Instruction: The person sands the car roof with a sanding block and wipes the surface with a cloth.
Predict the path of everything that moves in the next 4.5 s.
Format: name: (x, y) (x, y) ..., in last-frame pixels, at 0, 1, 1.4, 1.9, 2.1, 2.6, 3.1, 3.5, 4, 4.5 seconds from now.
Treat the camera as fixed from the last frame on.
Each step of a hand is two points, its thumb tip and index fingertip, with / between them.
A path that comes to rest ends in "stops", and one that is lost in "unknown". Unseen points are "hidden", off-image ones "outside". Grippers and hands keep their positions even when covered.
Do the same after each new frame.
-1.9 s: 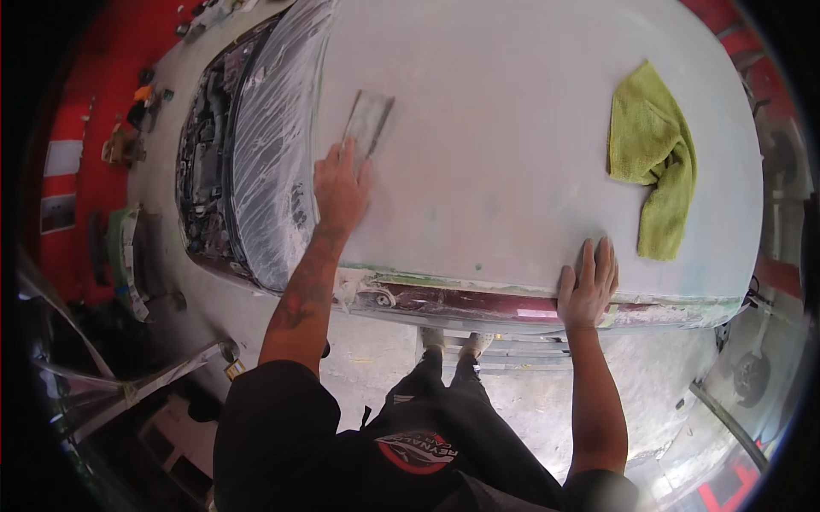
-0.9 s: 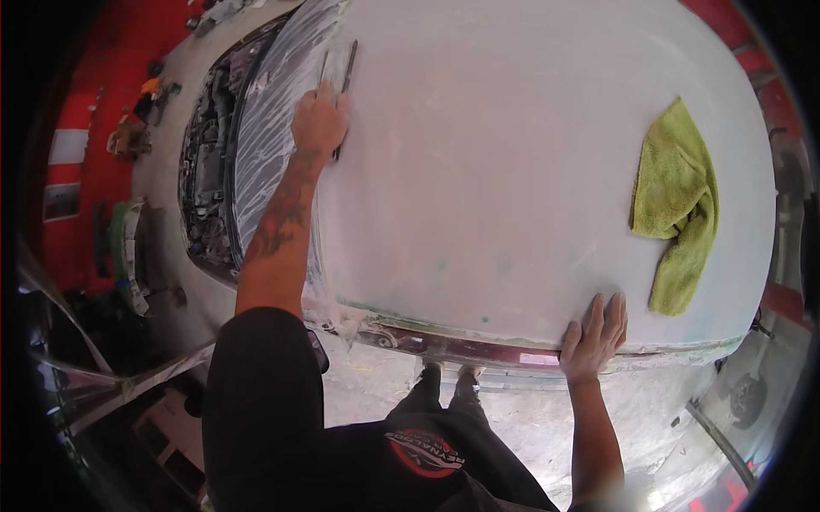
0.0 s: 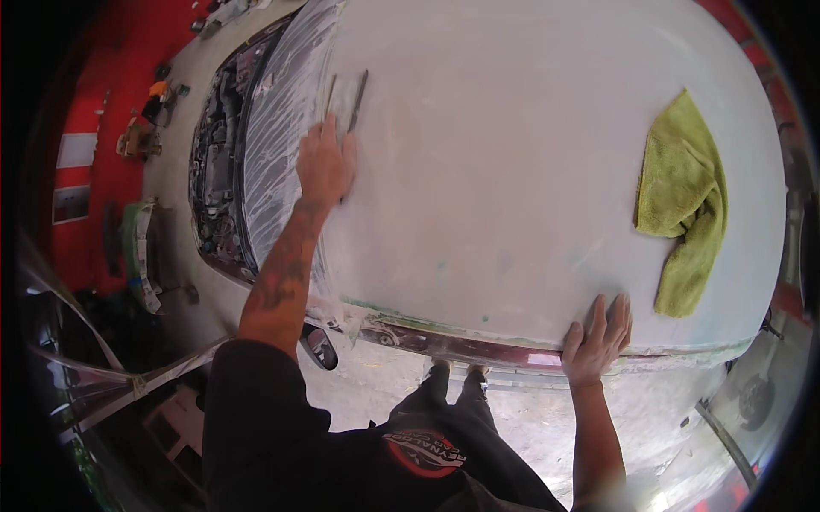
grey sanding block: (338, 124) (368, 44) (451, 88) (449, 59) (428, 33) (403, 63) (427, 110) (420, 106) (491, 190) (491, 267)
left hand: (351, 140)/(331, 115) (374, 62)/(364, 39) (444, 117)/(447, 80) (442, 85)/(445, 50) (434, 49)/(426, 24) (410, 81)/(396, 55) (432, 132)/(426, 98) (430, 135)/(426, 98) (493, 215)/(500, 176) (480, 290)/(498, 262)
right hand: (579, 323)/(603, 297) (571, 328)/(593, 302) (575, 329)/(598, 305) (569, 325)/(590, 300) (565, 325)/(586, 301) (570, 322)/(592, 297) unknown

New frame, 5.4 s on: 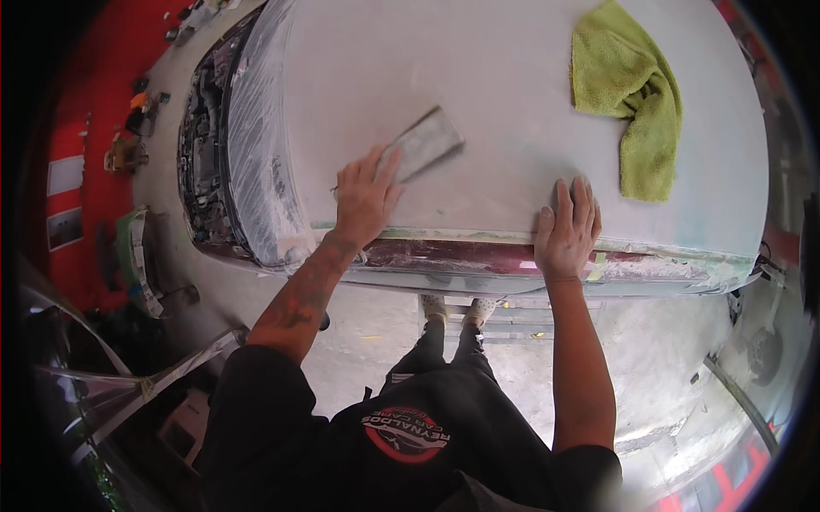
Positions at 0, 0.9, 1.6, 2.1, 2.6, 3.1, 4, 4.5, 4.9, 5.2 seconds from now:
grey sanding block: (400, 159) (330, 128) (288, 55) (287, 20) (302, 1) outside outside outside (393, 11) (392, 10)
left hand: (395, 184)/(394, 148) (341, 149)/(321, 123) (301, 58)/(284, 47) (298, 23)/(281, 16) (308, 9)/outside outside outside outside (377, 32)/(393, 4) (380, 34)/(392, 6)
right hand: (547, 210)/(562, 182) (547, 214)/(563, 187) (535, 223)/(556, 196) (535, 226)/(558, 200) (531, 230)/(552, 203) (526, 226)/(548, 202) (522, 231)/(543, 203) unknown

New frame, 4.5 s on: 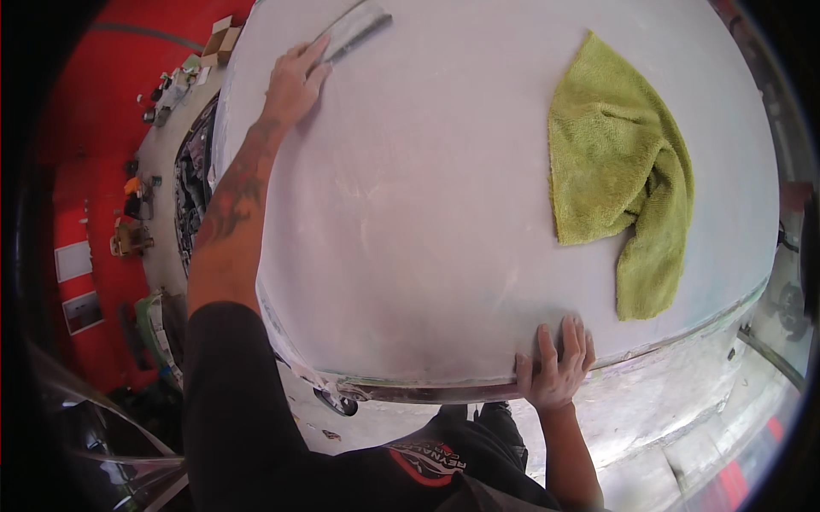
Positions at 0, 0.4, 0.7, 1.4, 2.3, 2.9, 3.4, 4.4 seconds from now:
grey sanding block: (328, 47) (353, 113) (352, 111) (283, 122) (290, 173) (292, 196) (335, 260) (349, 256)
green microfiber cloth: (623, 172) (623, 172) (623, 172) (623, 172) (623, 172) (623, 172) (623, 172) (636, 197)
left hand: (327, 67)/(330, 36) (343, 142)/(350, 107) (347, 144)/(350, 107) (283, 147)/(275, 119) (296, 179)/(277, 156) (302, 219)/(284, 191) (341, 284)/(327, 254) (361, 276)/(343, 248)

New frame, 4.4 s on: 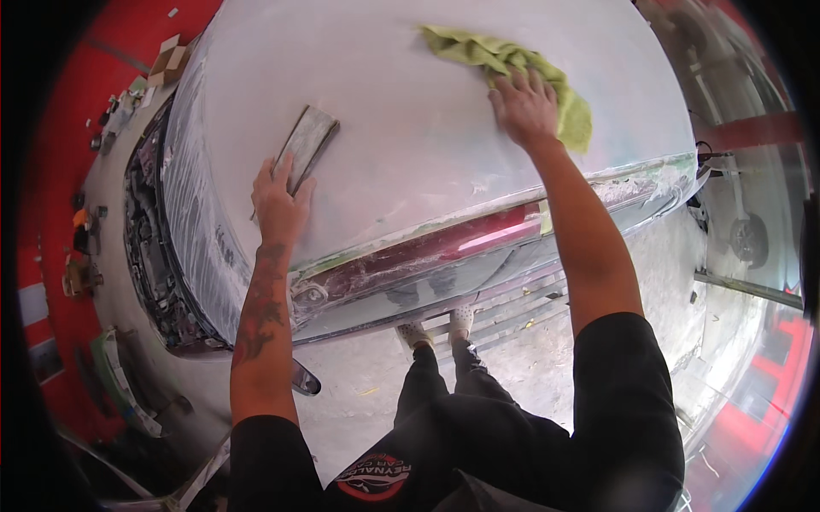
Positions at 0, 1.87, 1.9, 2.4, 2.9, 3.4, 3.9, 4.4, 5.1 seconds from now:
grey sanding block: (293, 161) (436, 51) (417, 29) (362, 17) (311, 33) (290, 57) (343, 48) (354, 0) (443, 40)
green microfiber cloth: (519, 74) (581, 112) (578, 110) (576, 111) (576, 111) (579, 110) (581, 112) (577, 113) hidden
left hand: (303, 182)/(289, 153) (438, 76)/(446, 48) (421, 43)/(424, 18) (365, 31)/(367, 6) (314, 47)/(313, 23) (293, 73)/(289, 48) (340, 66)/(345, 37) (356, 9)/outside (443, 55)/(456, 30)
right hand: (492, 95)/(496, 75) (558, 134)/(566, 114) (554, 132)/(562, 111) (554, 136)/(561, 112) (556, 141)/(562, 117) stops

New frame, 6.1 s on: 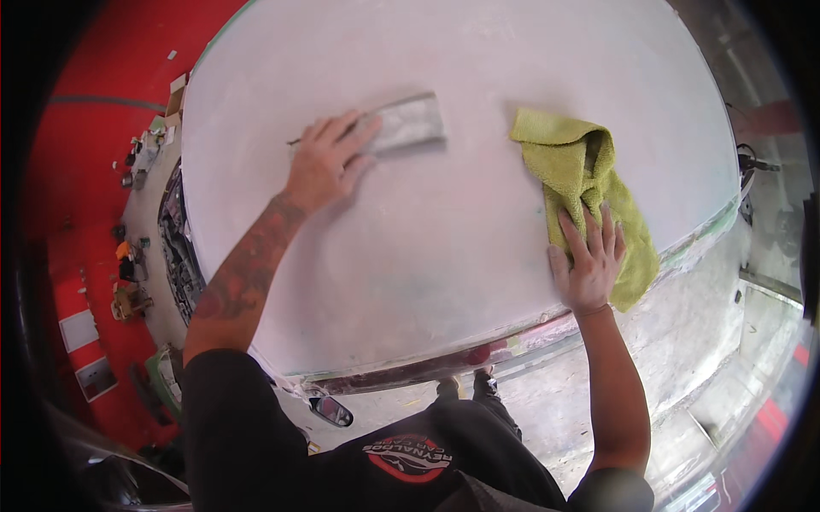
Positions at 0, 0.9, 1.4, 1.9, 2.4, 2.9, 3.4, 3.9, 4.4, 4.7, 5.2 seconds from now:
grey sanding block: (369, 134) (317, 168) (286, 166) (268, 160) (251, 186) (261, 155) (282, 99) (302, 58) (321, 44) (393, 171) (415, 237)
green microfiber cloth: (586, 193) (587, 194) (586, 192) (590, 194) (589, 192) (585, 193) (578, 194) (570, 193) (568, 193) (585, 198) (585, 198)
left hand: (362, 157)/(374, 119) (312, 183)/(314, 147) (283, 189)/(284, 157) (267, 184)/(263, 152) (252, 206)/(246, 177) (263, 174)/(258, 144) (281, 118)/(281, 85) (297, 76)/(298, 46) (321, 56)/(322, 27) (383, 194)/(396, 154) (414, 258)/(420, 222)

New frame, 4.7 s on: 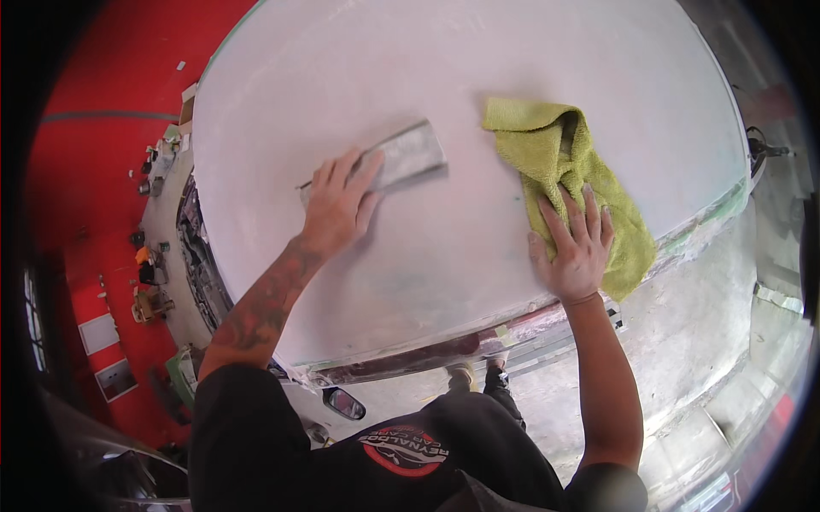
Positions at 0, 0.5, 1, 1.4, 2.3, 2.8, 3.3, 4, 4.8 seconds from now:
grey sanding block: (374, 169) (398, 231) (391, 242) (318, 172) (305, 123) (315, 122) (342, 135) (316, 128) (379, 231)
left hand: (367, 192)/(374, 152) (401, 251)/(401, 216) (398, 263)/(393, 233) (327, 185)/(310, 158) (321, 124)/(301, 101) (333, 122)/(311, 102) (366, 143)/(342, 119) (329, 138)/(312, 114) (378, 249)/(375, 217)
right hand: (538, 235)/(543, 204) (539, 228)/(543, 197) (543, 222)/(548, 190) (537, 219)/(542, 186) unknown

